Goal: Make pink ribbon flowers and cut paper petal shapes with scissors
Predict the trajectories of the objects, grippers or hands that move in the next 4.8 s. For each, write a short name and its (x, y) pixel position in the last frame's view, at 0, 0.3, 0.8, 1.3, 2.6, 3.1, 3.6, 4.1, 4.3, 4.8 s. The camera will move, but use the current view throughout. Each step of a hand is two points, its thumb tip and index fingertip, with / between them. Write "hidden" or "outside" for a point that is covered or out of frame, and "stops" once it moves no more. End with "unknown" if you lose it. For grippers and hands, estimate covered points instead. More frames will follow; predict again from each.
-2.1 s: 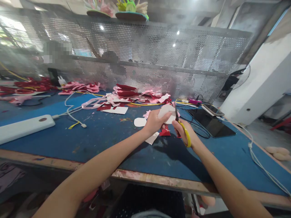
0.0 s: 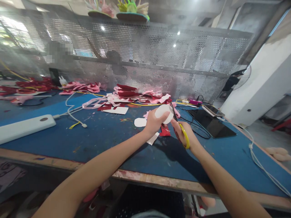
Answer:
left hand: (171, 112)/(168, 115) (173, 115)/(171, 115) (172, 115)/(172, 112) (171, 111)/(171, 114) (166, 111)/(166, 117) (170, 114)/(167, 125) (170, 113)/(167, 123) (168, 113)/(167, 123) (167, 114)/(167, 123) (167, 113)/(165, 124)
right hand: (171, 120)/(176, 132) (172, 121)/(174, 129) (172, 120)/(176, 131) (172, 119)/(177, 131) (168, 121)/(171, 133) (171, 122)/(169, 134) (169, 122)/(174, 135) (169, 122)/(172, 132) (170, 121)/(172, 133) (169, 122)/(175, 134)

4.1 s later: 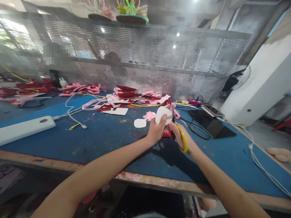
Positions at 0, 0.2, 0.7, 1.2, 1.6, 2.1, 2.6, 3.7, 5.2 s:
right hand: (169, 123)/(171, 133) (169, 122)/(172, 134) (169, 123)/(174, 135) (167, 123)/(174, 133) (172, 122)/(174, 134) (172, 121)/(177, 133) (173, 123)/(177, 131) (171, 123)/(178, 134) (172, 122)/(181, 133)

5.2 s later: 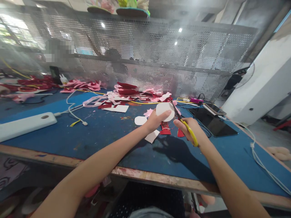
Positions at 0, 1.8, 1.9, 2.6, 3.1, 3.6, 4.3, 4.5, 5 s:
scissors with yellow and red handles: (181, 121) (180, 122) (179, 123) (177, 125) (175, 127) (174, 129) (174, 127) (174, 126) (179, 122)
white paper petal: (165, 112) (165, 114) (164, 114) (159, 115) (156, 117) (160, 119) (160, 119) (160, 120) (168, 133)
left hand: (173, 112)/(170, 117) (170, 112)/(169, 115) (169, 112)/(168, 115) (165, 114)/(162, 117) (162, 117)/(159, 120) (166, 119)/(164, 122) (166, 120)/(164, 123) (165, 121)/(163, 124) (173, 137)/(169, 134)

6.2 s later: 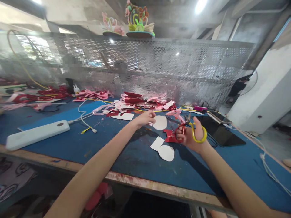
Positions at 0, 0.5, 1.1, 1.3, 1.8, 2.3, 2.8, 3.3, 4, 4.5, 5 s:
scissors with yellow and red handles: (190, 127) (178, 130) (177, 134) (177, 134) (179, 134) (180, 134) (179, 134) (180, 134) (177, 135) (179, 134) (180, 134)
white paper petal: (160, 122) (159, 114) (162, 122) (162, 122) (162, 122) (164, 125) (164, 125) (163, 125) (162, 124) (163, 125) (161, 123)
left hand: (155, 122)/(156, 118) (167, 118)/(163, 116) (172, 125)/(168, 118) (173, 125)/(169, 120) (173, 125)/(170, 121) (175, 127)/(172, 125) (175, 127)/(173, 126) (174, 127)/(172, 125) (170, 122)/(170, 127) (174, 125)/(170, 134) (171, 123)/(167, 128)
right hand: (193, 117)/(183, 129) (170, 132)/(175, 136) (169, 134)/(169, 136) (168, 135)/(173, 139) (171, 132)/(179, 140) (172, 134)/(176, 139) (173, 134)/(178, 140) (171, 135)/(180, 141) (169, 135)/(174, 141) (171, 136)/(176, 141) (173, 135)/(183, 143)

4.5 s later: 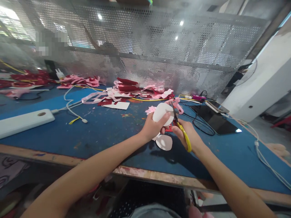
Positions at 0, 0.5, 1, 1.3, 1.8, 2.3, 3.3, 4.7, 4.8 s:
left hand: (173, 114)/(169, 124) (170, 112)/(165, 118) (174, 117)/(170, 124) (173, 117)/(168, 123) (170, 116)/(166, 119) (172, 117)/(170, 124) (171, 113)/(164, 120) (169, 118)/(162, 121) (170, 117)/(164, 119)
right hand: (170, 126)/(175, 131) (172, 125)/(182, 133) (169, 128)/(174, 135) (170, 127)/(178, 133) (170, 126)/(182, 134) (169, 125)/(168, 135) (174, 122)/(182, 135) (168, 127)/(179, 134) (169, 126)/(179, 134)

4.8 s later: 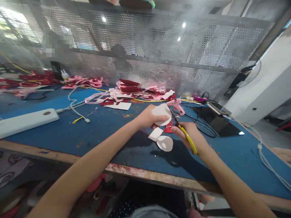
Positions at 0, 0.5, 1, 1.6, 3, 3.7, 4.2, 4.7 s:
right hand: (170, 126)/(180, 136) (172, 125)/(175, 135) (173, 123)/(177, 139) (173, 123)/(179, 136) (172, 126)/(182, 135) (170, 129)/(172, 137) (171, 128)/(178, 136) (172, 125)/(182, 138)

